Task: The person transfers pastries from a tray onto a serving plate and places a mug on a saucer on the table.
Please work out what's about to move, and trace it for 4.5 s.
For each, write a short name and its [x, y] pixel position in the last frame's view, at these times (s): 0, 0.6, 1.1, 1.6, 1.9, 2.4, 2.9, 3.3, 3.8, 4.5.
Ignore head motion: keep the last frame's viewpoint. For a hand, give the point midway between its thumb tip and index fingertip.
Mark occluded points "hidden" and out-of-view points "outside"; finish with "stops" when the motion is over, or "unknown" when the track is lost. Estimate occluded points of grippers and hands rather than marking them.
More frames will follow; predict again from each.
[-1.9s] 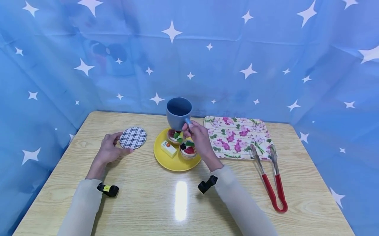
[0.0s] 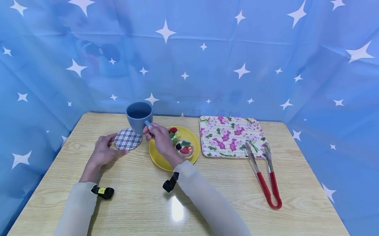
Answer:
blue mug: [139, 117] [132, 121] [127, 126] [123, 128] stops
right hand: [151, 129] [144, 132] [138, 137] [134, 140] [133, 142] [133, 143] [134, 143] [138, 143] [142, 143] [164, 141]

